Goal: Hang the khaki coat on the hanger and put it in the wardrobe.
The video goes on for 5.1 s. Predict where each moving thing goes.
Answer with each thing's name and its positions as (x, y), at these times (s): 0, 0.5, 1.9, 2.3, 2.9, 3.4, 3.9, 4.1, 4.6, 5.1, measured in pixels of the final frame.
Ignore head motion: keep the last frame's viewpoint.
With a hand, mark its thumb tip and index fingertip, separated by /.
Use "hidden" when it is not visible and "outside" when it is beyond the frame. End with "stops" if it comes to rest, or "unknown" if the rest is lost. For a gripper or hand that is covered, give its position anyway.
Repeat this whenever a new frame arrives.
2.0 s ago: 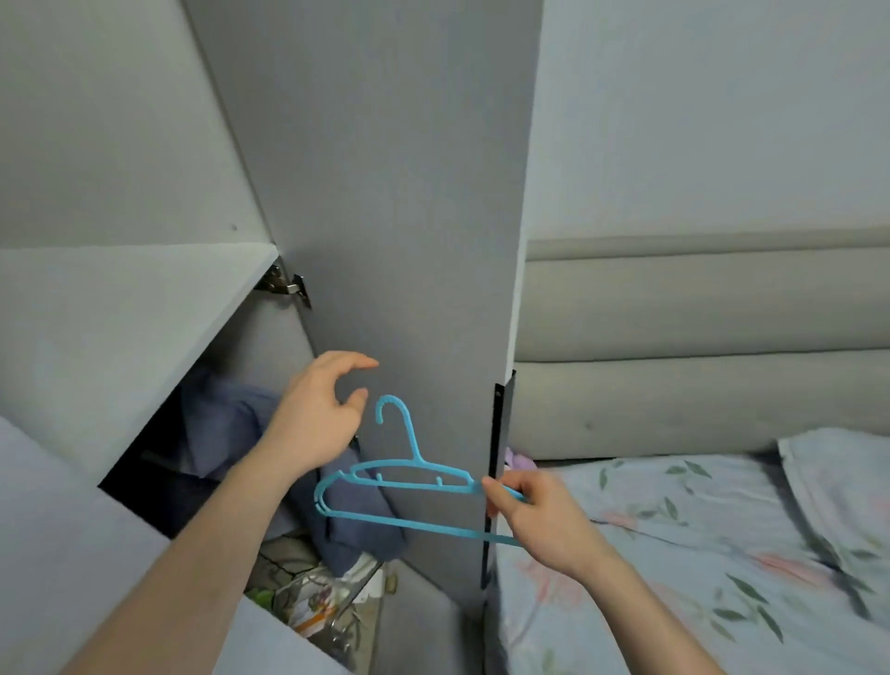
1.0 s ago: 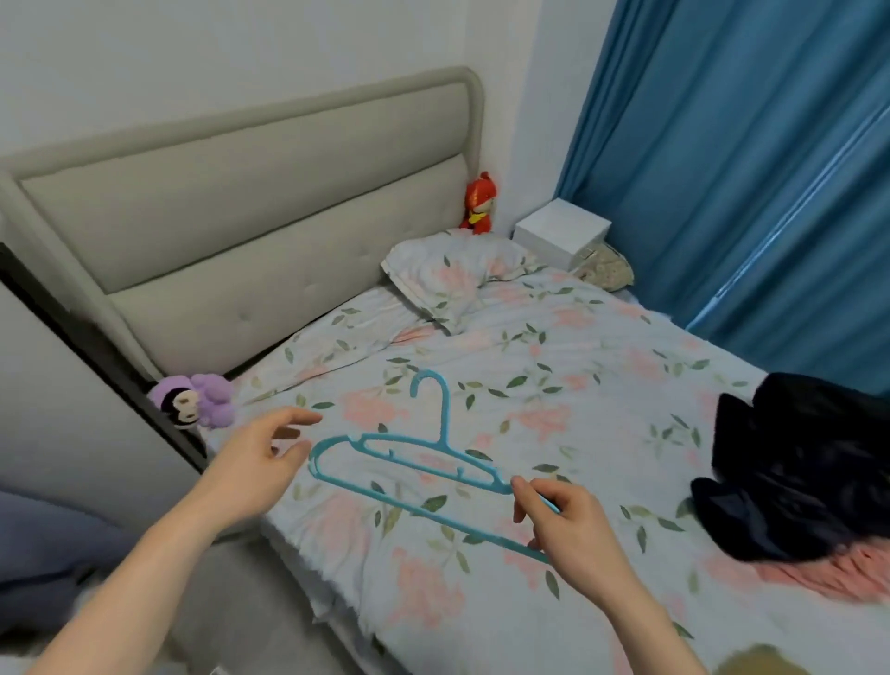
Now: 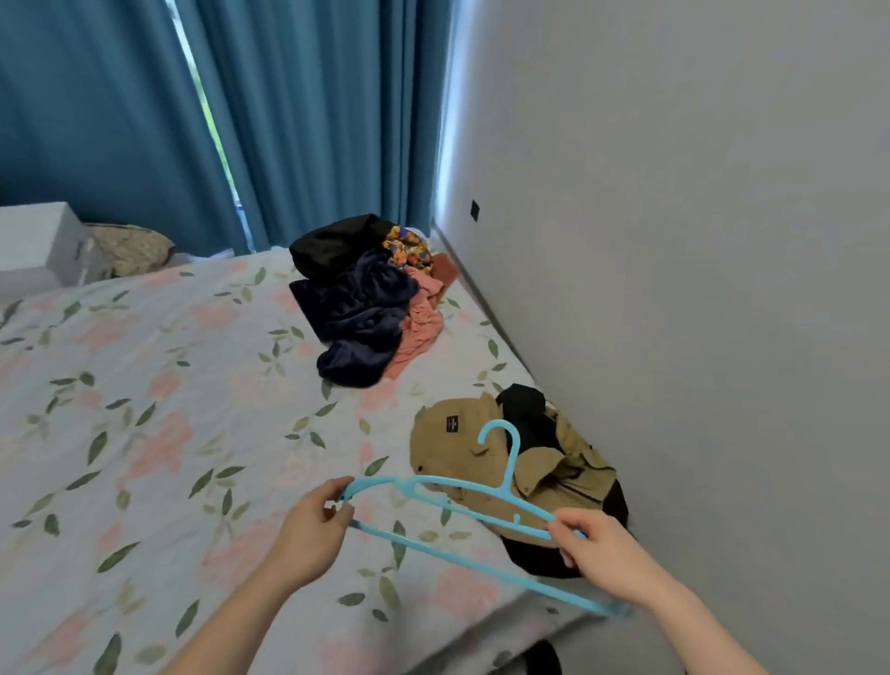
light blue plastic hanger: (489, 522) (626, 431) (619, 348) (610, 160) (501, 201) (570, 255) (612, 335) (588, 362) (536, 364) (564, 362)
khaki and black coat: (515, 473) (515, 473) (568, 441) (521, 396) (514, 393) (437, 427) (327, 491) (323, 489) (410, 444) (409, 476)
left hand: (346, 506)/(354, 483) (500, 495)/(500, 487) (588, 293)/(634, 281) (519, 230)/(512, 182) (540, 416)/(527, 394) (414, 292)/(427, 305) (194, 342)/(235, 356) (170, 328)/(210, 357) (486, 178)/(513, 204) (685, 327)/(598, 249)
right hand: (547, 521)/(553, 551) (669, 440)/(669, 459) (622, 412)/(625, 363) (651, 250)/(649, 209) (586, 253)/(557, 232) (594, 321)/(591, 270) (691, 315)/(665, 323) (655, 338)/(645, 357) (602, 337)/(562, 338) (626, 358)/(589, 368)

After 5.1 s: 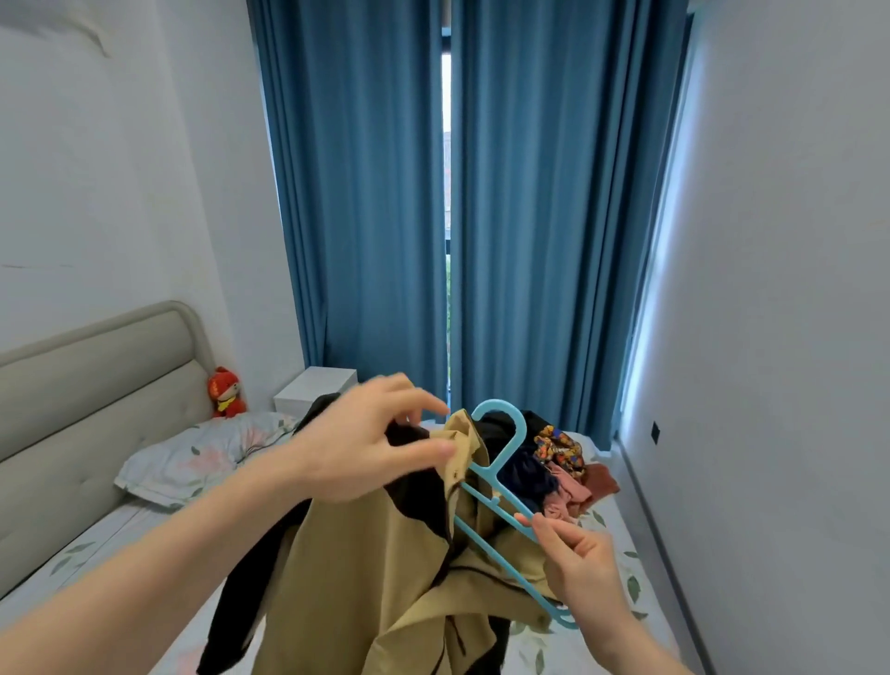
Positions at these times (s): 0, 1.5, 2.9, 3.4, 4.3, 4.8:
light blue plastic hanger: (487, 502) (455, 381) (453, 429) (403, 475) (95, 571) outside
khaki and black coat: (389, 571) (405, 516) (404, 530) (391, 563) outside outside
left hand: (449, 446)/(452, 410) (343, 367)/(311, 390) (339, 397)/(316, 418) (352, 443)/(355, 433) (104, 649)/(88, 601) outside
right hand: (535, 517)/(513, 519) (579, 408)/(575, 409) (489, 419)/(491, 447) (446, 460)/(449, 477) (191, 589)/(202, 602) outside

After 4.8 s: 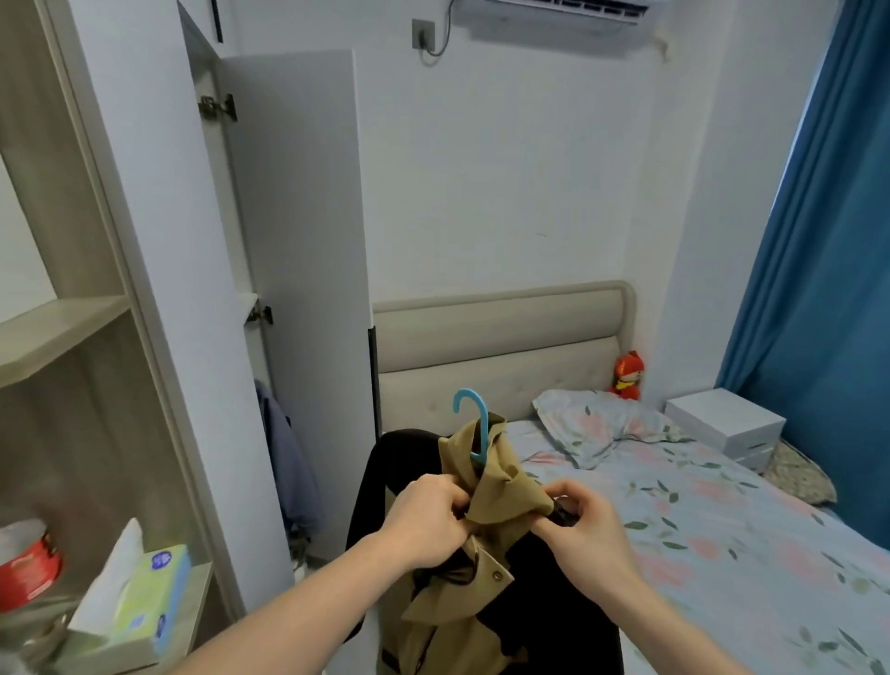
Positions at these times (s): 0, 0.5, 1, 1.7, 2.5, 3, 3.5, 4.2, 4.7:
light blue plastic hanger: (481, 452) (447, 413) (410, 366) (344, 356) (268, 360) (227, 357) hidden hidden hidden
khaki and black coat: (480, 578) (455, 484) (419, 416) (347, 385) (311, 381) (292, 391) (277, 393) (272, 404) (272, 406)
left hand: (481, 516)/(479, 527) (450, 464)/(441, 451) (295, 345)/(300, 336) (260, 319)/(256, 314) (253, 306)/(240, 300) unknown
right hand: (520, 515)/(528, 509) (486, 457)/(484, 449) (437, 397)/(438, 395) (365, 379)/(370, 377) (303, 374)/(303, 373) (259, 373)/(261, 371) (236, 367)/(238, 364) (231, 377)/(231, 378) (232, 379)/(229, 383)

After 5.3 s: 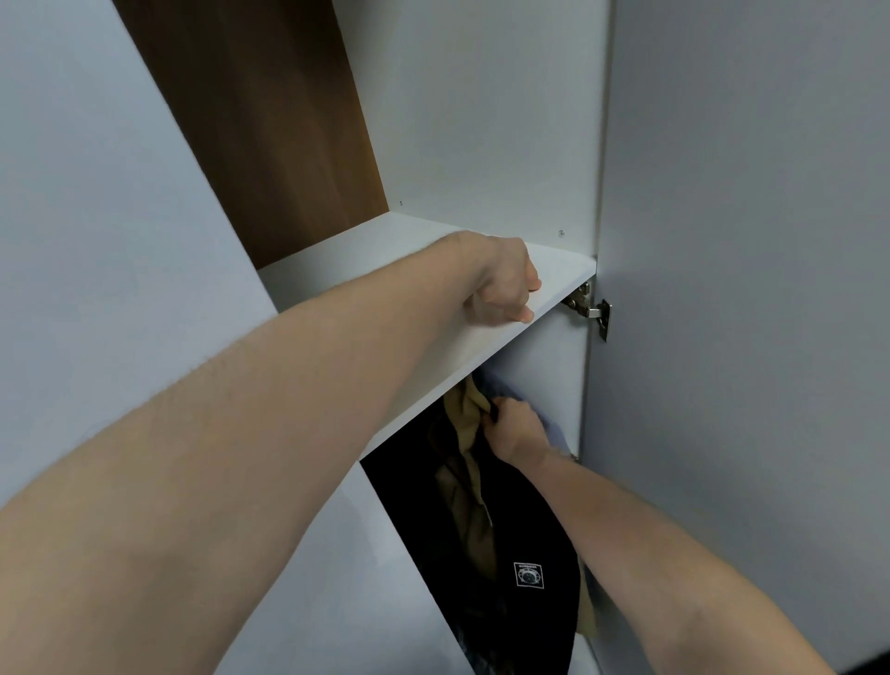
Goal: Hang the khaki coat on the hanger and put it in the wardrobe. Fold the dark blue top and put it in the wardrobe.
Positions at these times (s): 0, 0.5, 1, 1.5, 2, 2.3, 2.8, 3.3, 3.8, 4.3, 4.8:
khaki and black coat: (508, 522) (508, 529) (510, 519) (509, 525) (489, 534) (489, 534) (489, 534) hidden hidden hidden hidden
left hand: (531, 308)/(519, 295) (529, 319)/(530, 284) (532, 317)/(536, 283) (520, 322)/(540, 299) (581, 429)/(610, 394) (654, 515)/(689, 497) outside unknown
right hand: (488, 411)/(487, 412) (495, 409)/(499, 415) (513, 420)/(528, 429) (516, 465)/(528, 446) (614, 555)/(622, 519) (717, 667)/(738, 620) outside unknown

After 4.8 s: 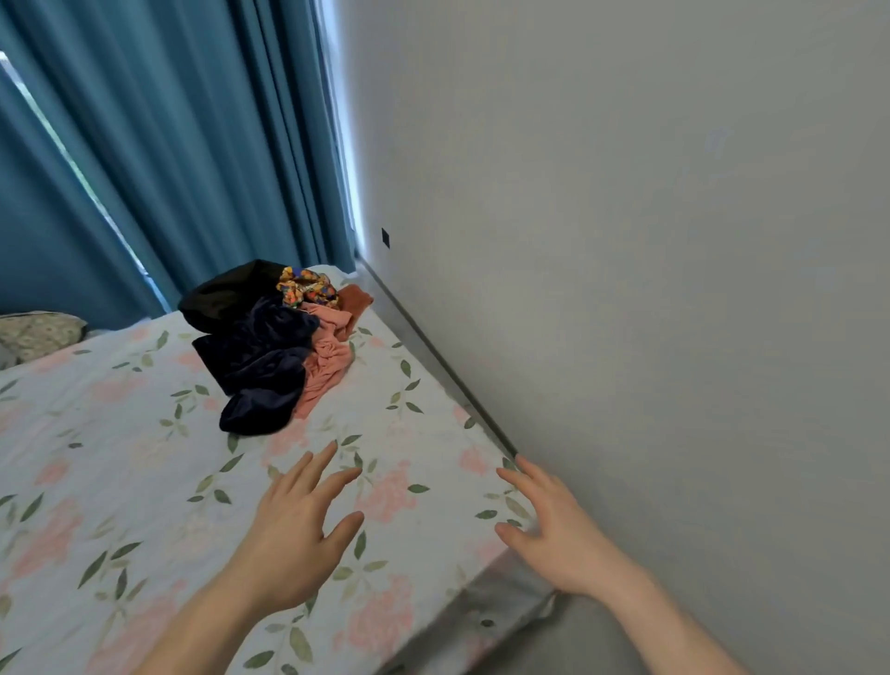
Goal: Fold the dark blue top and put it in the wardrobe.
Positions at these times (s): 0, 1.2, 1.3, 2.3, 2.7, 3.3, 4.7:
left hand: (361, 504)/(361, 457) (473, 371)/(446, 355) (481, 363)/(453, 346) (400, 340)/(373, 337) (375, 306)/(351, 309) (378, 306)/(354, 306) (313, 306)/(298, 313)
right hand: (497, 523)/(497, 465) (551, 362)/(529, 335) (546, 353)/(521, 328) (430, 306)/(404, 297) (398, 292)/(375, 290) (391, 281)/(368, 276) (297, 308)/(294, 313)

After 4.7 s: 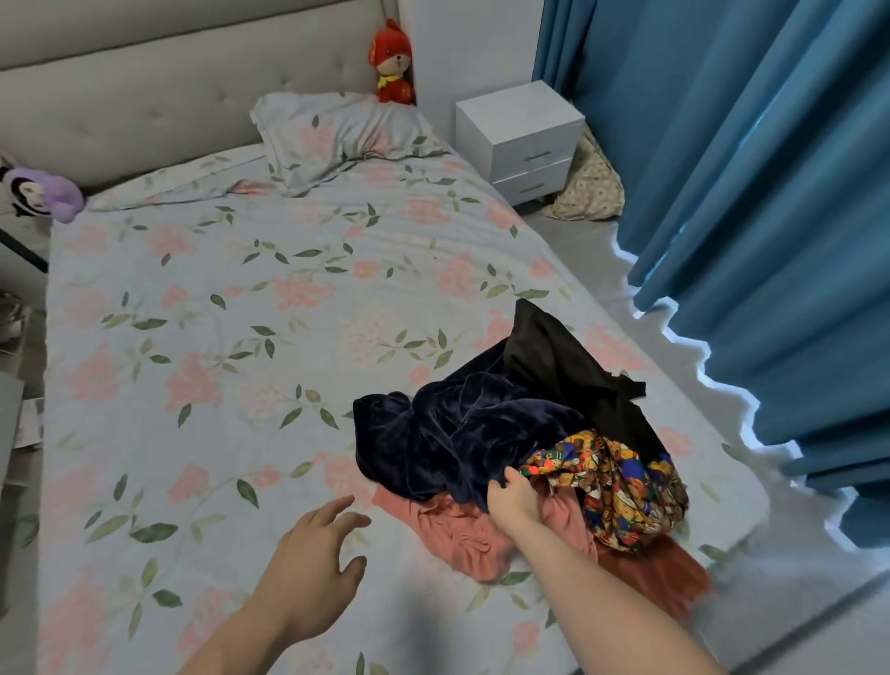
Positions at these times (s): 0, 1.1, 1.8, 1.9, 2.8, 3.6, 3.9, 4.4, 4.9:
dark blue velvet top: (459, 431) (189, 536) outside outside outside outside outside outside outside
left hand: (366, 550)/(371, 512) outside outside outside outside outside outside unknown

